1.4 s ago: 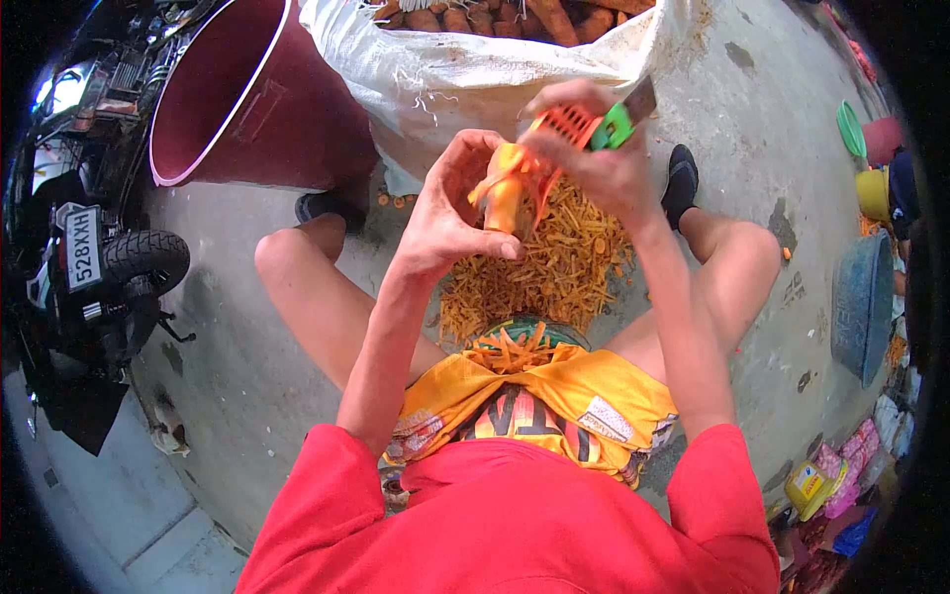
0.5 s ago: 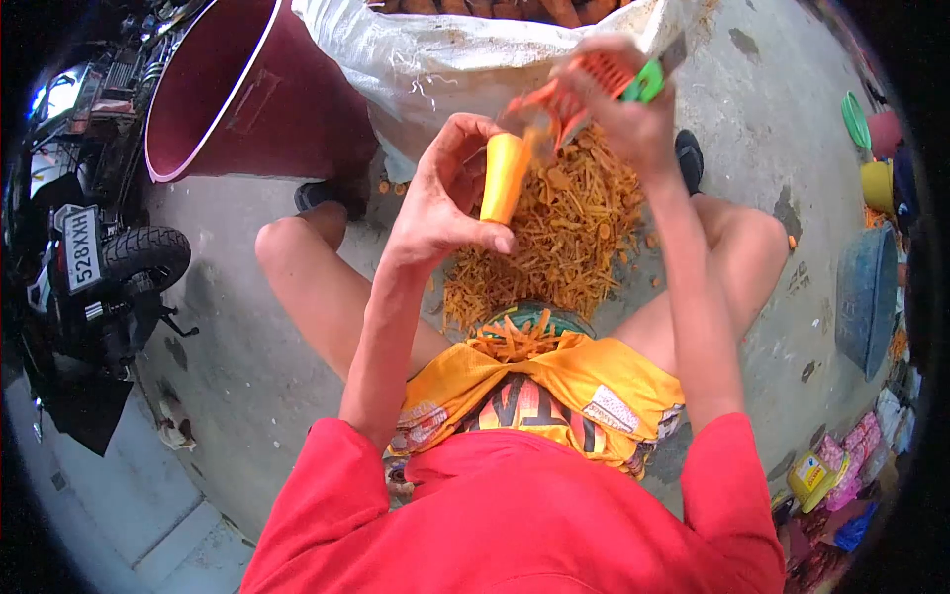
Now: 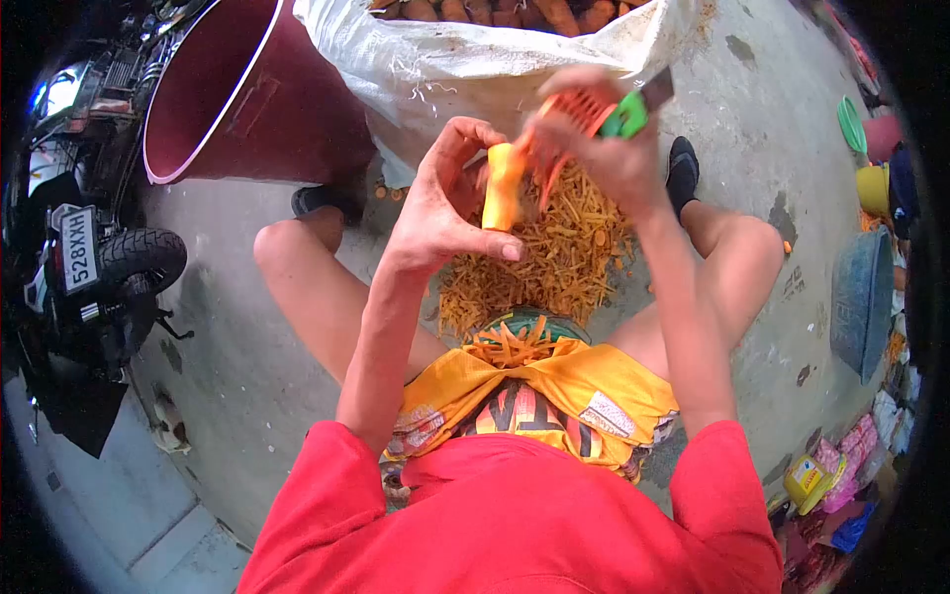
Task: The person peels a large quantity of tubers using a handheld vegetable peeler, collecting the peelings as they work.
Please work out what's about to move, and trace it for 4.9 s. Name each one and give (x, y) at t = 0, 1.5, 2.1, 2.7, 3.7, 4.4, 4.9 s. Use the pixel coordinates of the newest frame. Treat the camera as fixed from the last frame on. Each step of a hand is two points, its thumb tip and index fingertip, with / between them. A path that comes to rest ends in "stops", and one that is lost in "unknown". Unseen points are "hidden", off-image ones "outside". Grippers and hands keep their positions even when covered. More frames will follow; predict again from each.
orange vegetable peeler: (564, 128) (548, 148) (554, 143) (592, 95) (570, 128) (571, 97) (529, 198)
green-handled knife: (632, 111) (623, 112) (638, 111) (672, 76) (655, 104) (657, 86) (520, 155)
short tapered carrot: (503, 187) (501, 175) (503, 176) (511, 189) (508, 175) (501, 168) (474, 156)
left hand: (521, 258)/(496, 135) (508, 229)/(495, 140) (506, 245)/(496, 138) (509, 253)/(501, 143) (517, 238)/(492, 128) (497, 212)/(485, 115) (493, 156)/(484, 156)
right hand: (547, 99)/(558, 81) (530, 140)/(544, 107) (532, 132)/(540, 96) (571, 85)/(580, 67) (554, 100)/(564, 75) (569, 75)/(584, 57) (506, 179)/(517, 159)

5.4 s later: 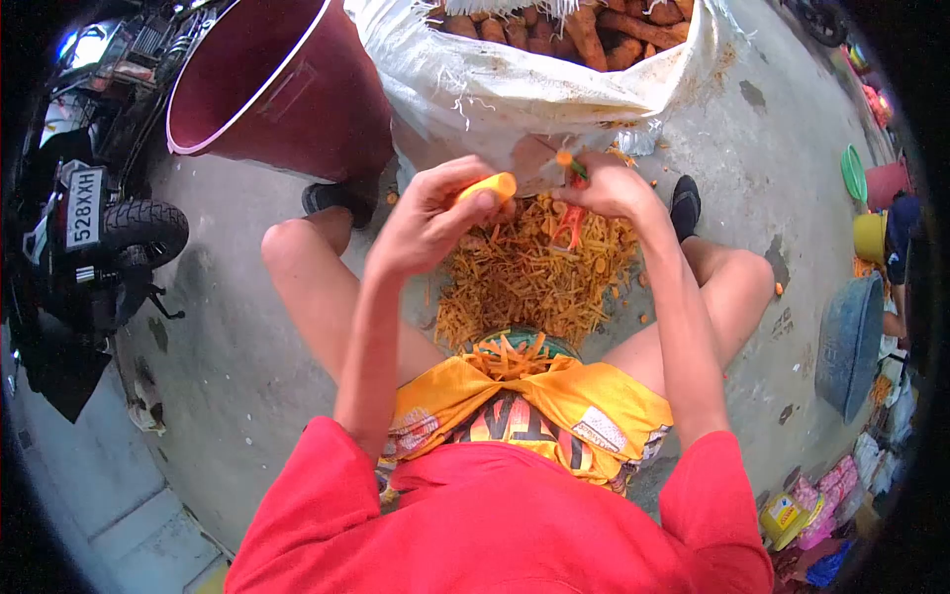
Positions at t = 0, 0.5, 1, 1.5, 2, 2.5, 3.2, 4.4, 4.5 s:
orange vegetable peeler: (570, 223) (584, 237) (613, 236) (626, 218) (674, 214) (699, 219) (635, 210) (551, 233) (549, 233)
green-handled knife: (570, 163) (571, 173) (590, 174) (620, 158) (678, 168) (713, 181) (656, 166) (558, 188) (557, 188)
slender unpeeled carrot: (641, 30) (641, 30) (652, 32) (613, 43) (575, 79) stops
short thick carrot: hidden hidden hidden hidden hidden hidden (502, 71) (519, 170) (519, 170)
left hand: (497, 196)/(498, 195) outside (645, 40)/(651, 13) (602, 40)/(609, 19) (593, 142)/(599, 96) (649, 53)/(649, 39) (509, 67)/(508, 40) (541, 183)/(513, 164) (539, 187)/(511, 165)
right hand: (560, 197)/(577, 180) (576, 209)/(595, 192) (601, 205)/(612, 184) (620, 189)/(630, 172) (666, 192)/(682, 185) (697, 196)/(713, 190) (632, 190)/(646, 174) (555, 202)/(550, 180) (556, 202)/(551, 179)

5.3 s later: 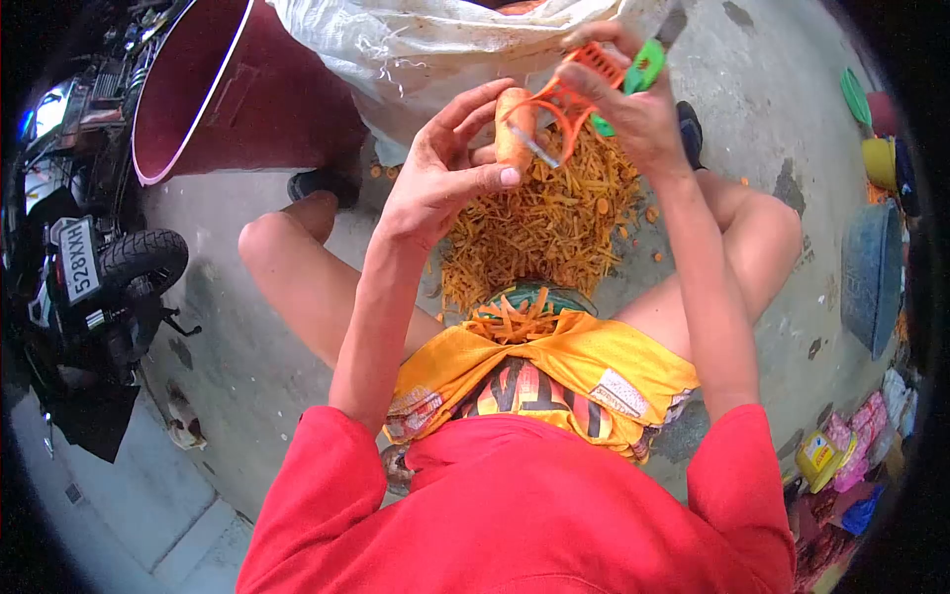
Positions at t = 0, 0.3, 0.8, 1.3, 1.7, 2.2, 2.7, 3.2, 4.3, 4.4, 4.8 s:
orange vegetable peeler: (567, 101) (548, 113) (545, 110) (570, 85) (582, 52) (566, 65) (553, 110) (589, 51) (576, 47) (578, 66) (543, 106)
green-handled knife: (649, 62) (633, 66) (631, 74) (661, 65) (672, 37) (664, 49) (661, 83) (688, 41) (672, 29) (677, 42) (642, 59)
short thick carrot: (514, 132) (517, 137) (517, 137) (509, 132) (498, 140) (500, 159) (503, 138) (500, 146) (501, 162) (507, 143) (507, 148)
left hand: (519, 182)/(506, 87) (516, 181)/(513, 91) (537, 199)/(511, 90) (515, 189)/(501, 94) (510, 211)/(495, 81) (500, 239)/(499, 105) (512, 218)/(491, 94) (507, 224)/(499, 95) (494, 238)/(498, 100) (501, 228)/(493, 91) (500, 222)/(489, 95)
right hand: (565, 78)/(573, 40) (538, 89)/(551, 50) (535, 96)/(548, 56) (555, 68)/(572, 39) (570, 39)/(588, 8) (554, 44)/(566, 18) (538, 77)/(548, 50) (586, 23)/(595, 1) (563, 31)/outside (557, 46)/(572, 12) (522, 86)/(534, 43)

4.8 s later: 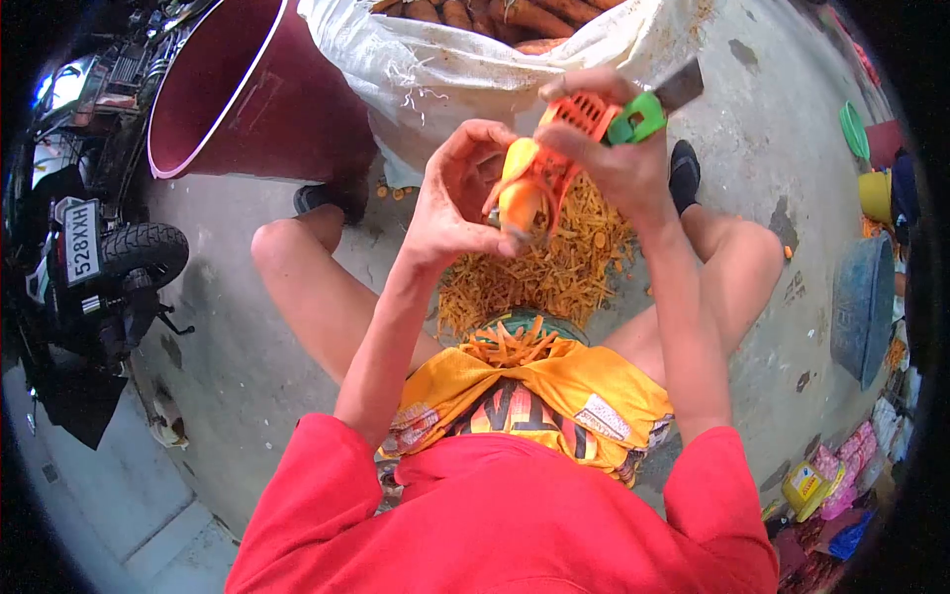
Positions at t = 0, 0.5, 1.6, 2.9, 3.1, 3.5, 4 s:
orange vegetable peeler: (555, 151) (594, 95) (537, 200) (597, 215) (604, 216) stops
green-handled knife: (646, 114) (681, 80) (533, 158) (566, 152) (572, 150) (588, 149) (593, 157)
short thick carrot: (520, 187) (517, 201) (492, 153) hidden hidden hidden hidden
long thick carrot: hidden hidden hidden (576, 4) (573, 6) outside (480, 133)
left hand: (509, 254)/(507, 136) (507, 276)/(509, 145) (508, 162)/(498, 158) outside (556, 9)/outside outside (453, 129)/(500, 129)
right hand: (539, 132)/(553, 94) (581, 81)/(596, 54) (517, 178)/(525, 158) (577, 186)/(592, 163) (586, 185)/(606, 165) (593, 182)/(612, 164) (593, 188)/(615, 173)

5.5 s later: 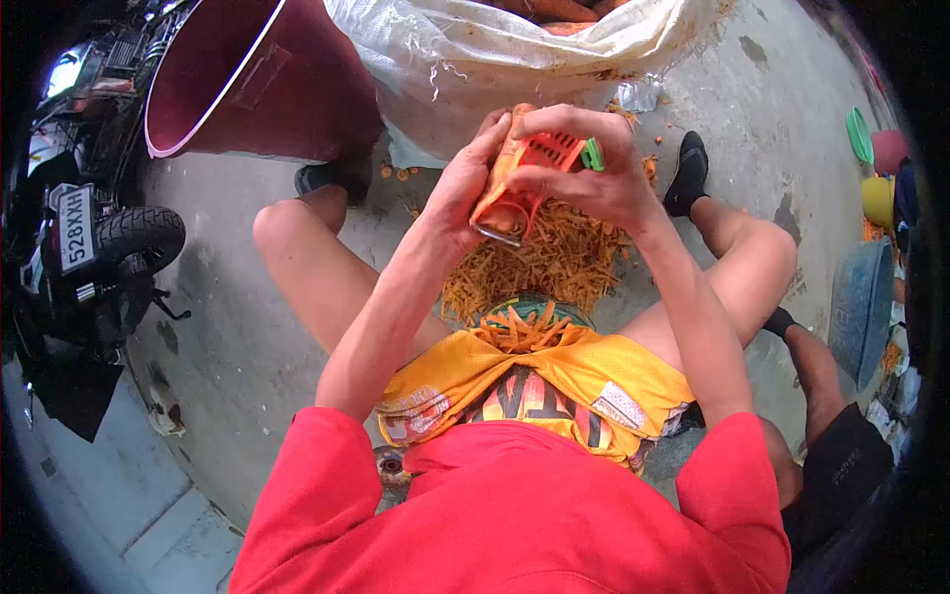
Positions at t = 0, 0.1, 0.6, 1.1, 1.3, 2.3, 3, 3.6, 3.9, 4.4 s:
orange vegetable peeler: (527, 178) (528, 170) (562, 103) (584, 86) (540, 140) (559, 100) (560, 98) (570, 102) stops
green-handled knife: (592, 153) (594, 141) (621, 91) (665, 78) (604, 114) (619, 91) (622, 86) (633, 96) (648, 91) (651, 89)
long thick carrot: (502, 166) (506, 170) (507, 159) (500, 167) (502, 174) (496, 177) (496, 174) (488, 179) (496, 190) (496, 191)
left hand: (498, 116)/(535, 120) (499, 115)/(536, 119) (497, 103)/(530, 106) (500, 117)/(527, 119) (498, 114)/(521, 111) (499, 109)/(519, 114) (502, 112)/(520, 109) (497, 113)/(516, 113) (504, 124)/(524, 124) (507, 125)/(524, 131)
right hand: (521, 171)/(524, 126) (524, 165)/(526, 131) (549, 97)/(560, 73) (590, 63)/(595, 50) (550, 100)/(555, 81) (537, 110)/(549, 85) (550, 86)/(560, 66) (563, 82)/(575, 66) (575, 78)/(585, 68) (570, 80)/(580, 62)

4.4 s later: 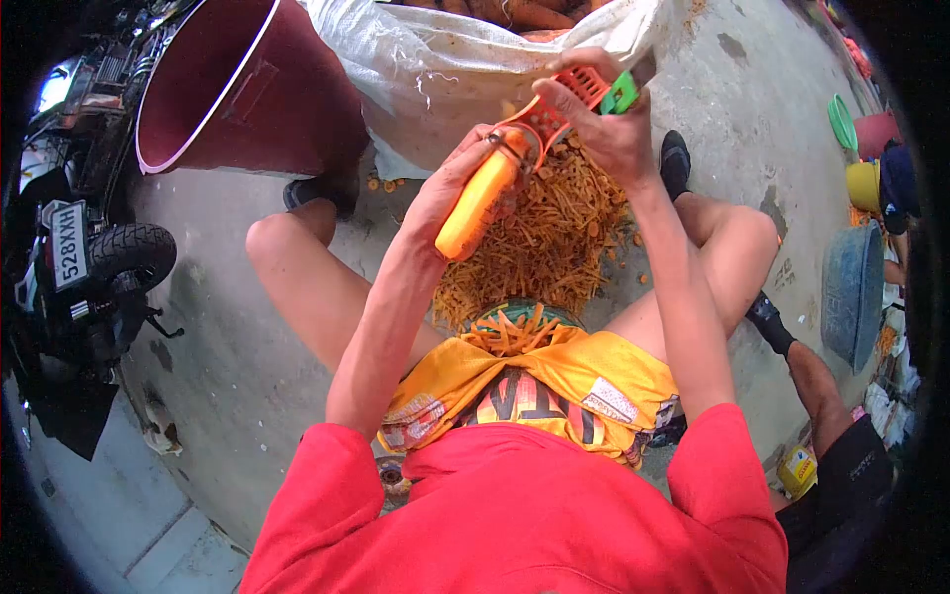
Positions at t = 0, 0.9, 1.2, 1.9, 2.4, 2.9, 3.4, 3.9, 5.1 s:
orange vegetable peeler: (552, 113) (497, 186) (550, 90) (554, 84) (501, 186) (552, 87) (508, 167) (545, 90) (519, 136)
green-handled knife: (623, 92) (564, 175) (622, 74) (623, 77) (558, 186) (602, 73) (564, 154) (608, 72) (577, 122)
long thick carrot: (479, 198) (466, 180) (476, 186) (473, 193) (468, 182) (475, 195) (468, 187) (470, 193) (476, 197)
left hand: (488, 134)/(505, 138) (472, 125)/(489, 128) (469, 124)/(495, 127) (472, 132)/(498, 133) (469, 119)/(492, 117) (478, 134)/(494, 136) (473, 117)/(499, 122) (468, 127)/(493, 135) (465, 123)/(488, 125)
right hand: (546, 87)/(555, 70) (488, 172)/(489, 148) (539, 76)/(547, 57) (554, 70)/(560, 55) (502, 151)/(503, 132) (540, 68)/(547, 59) (501, 129)/(508, 107) (526, 86)/(537, 62) (501, 120)/(508, 101)

